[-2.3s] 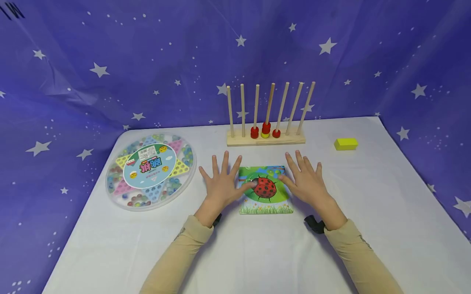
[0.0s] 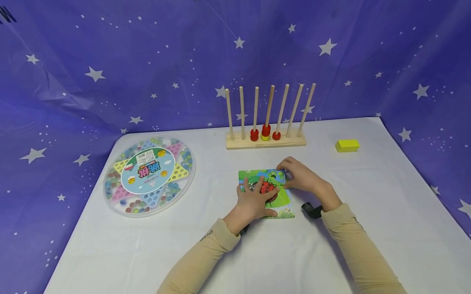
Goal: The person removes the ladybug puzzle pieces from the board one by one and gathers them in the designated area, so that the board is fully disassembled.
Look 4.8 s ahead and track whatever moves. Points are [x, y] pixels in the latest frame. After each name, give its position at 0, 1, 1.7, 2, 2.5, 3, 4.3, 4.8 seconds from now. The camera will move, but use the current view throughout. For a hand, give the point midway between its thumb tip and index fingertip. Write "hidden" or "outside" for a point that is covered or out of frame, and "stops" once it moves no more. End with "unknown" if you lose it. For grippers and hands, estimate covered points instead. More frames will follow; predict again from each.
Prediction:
blue and green corner puzzle piece: [277, 177] [320, 173] [351, 175] stops
blue, green and red edge puzzle piece: [261, 174] [261, 174] [261, 174] [261, 174] [261, 174] [263, 176] [268, 177] [308, 174]
right hand: [279, 180] [320, 175] [352, 176] unknown

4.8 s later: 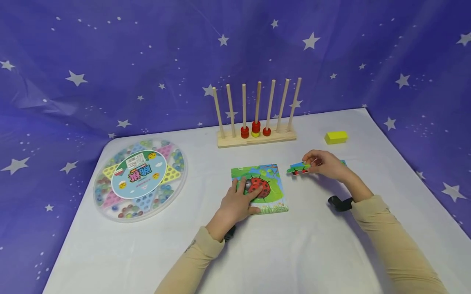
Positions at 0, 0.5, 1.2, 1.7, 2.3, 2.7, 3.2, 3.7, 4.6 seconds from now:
blue, green and red edge puzzle piece: [299, 168] [319, 165] stops
green corner puzzle piece with antennae: [238, 174] [238, 174] [238, 174] [238, 174] [242, 177] [244, 178] [243, 180] [246, 175] [297, 165]
right hand: [304, 166] [324, 166] [291, 161] [248, 177] [245, 178] [246, 177] [245, 176] [250, 173] [300, 165]

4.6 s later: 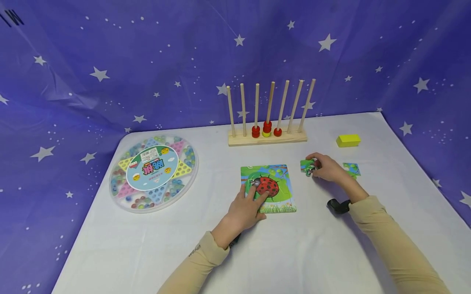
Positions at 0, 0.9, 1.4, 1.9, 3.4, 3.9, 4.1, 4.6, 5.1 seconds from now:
red and light green edge puzzle piece: [283, 188] [283, 188] [283, 188] [282, 186] hidden [354, 188] stops
right hand: [310, 167] [284, 190] [283, 189] [283, 187] [340, 182] [275, 183] [267, 186] stops

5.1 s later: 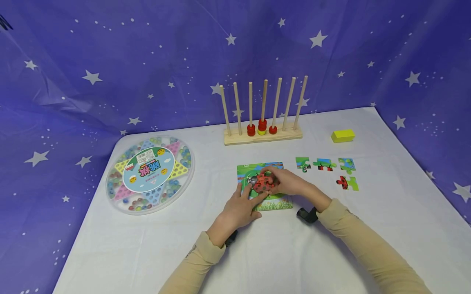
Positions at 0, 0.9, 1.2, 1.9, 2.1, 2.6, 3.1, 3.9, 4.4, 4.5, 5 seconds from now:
red black-spotted puzzle piece: [264, 182] [320, 181] [327, 182] [323, 184] stops
green edge puzzle piece with ladybug face: [246, 184] [246, 184] [246, 184] [246, 184] [246, 184] [246, 184] [247, 186] [249, 185] [275, 179] [284, 181] [305, 182]
left hand: [264, 204] [264, 205] [264, 205] [264, 206] [264, 206] [261, 209] [257, 214] stops
right hand: [263, 184] [318, 181] [326, 181] [280, 180] [260, 182] [252, 189] [251, 189] [253, 184] [282, 178] [291, 179] [311, 178]

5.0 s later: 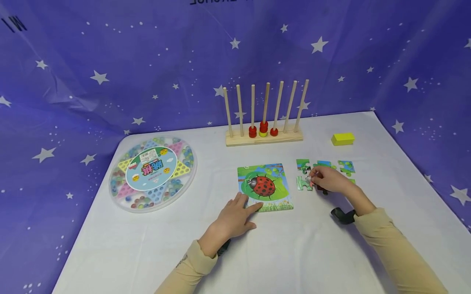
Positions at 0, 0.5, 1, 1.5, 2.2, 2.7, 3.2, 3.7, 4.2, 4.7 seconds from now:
light green grassy corner puzzle piece: [283, 203] [283, 203] [281, 202] [280, 199] [304, 197] [349, 204] [352, 205] stops
right hand: [311, 179] [289, 188] [278, 200] [278, 200] [303, 198] [348, 206] [349, 205] [296, 198] [269, 205] [267, 204]

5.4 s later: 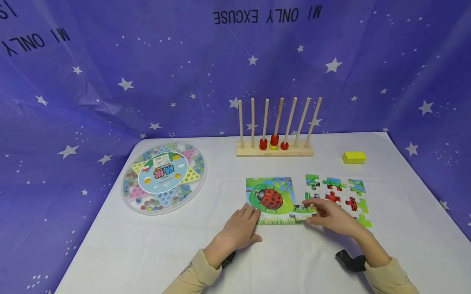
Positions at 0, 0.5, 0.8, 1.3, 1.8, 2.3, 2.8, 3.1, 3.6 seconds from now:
grassy edge puzzle piece with ladybug legs: [303, 212] [336, 221] stops
green and white grassy corner puzzle piece: hidden hidden hidden hidden [261, 217] [258, 216] [260, 212] [260, 212] [275, 210]
right hand: [303, 214] [335, 222] [338, 223] [315, 215] [263, 211] [258, 213] [258, 213] [259, 213] [272, 212]

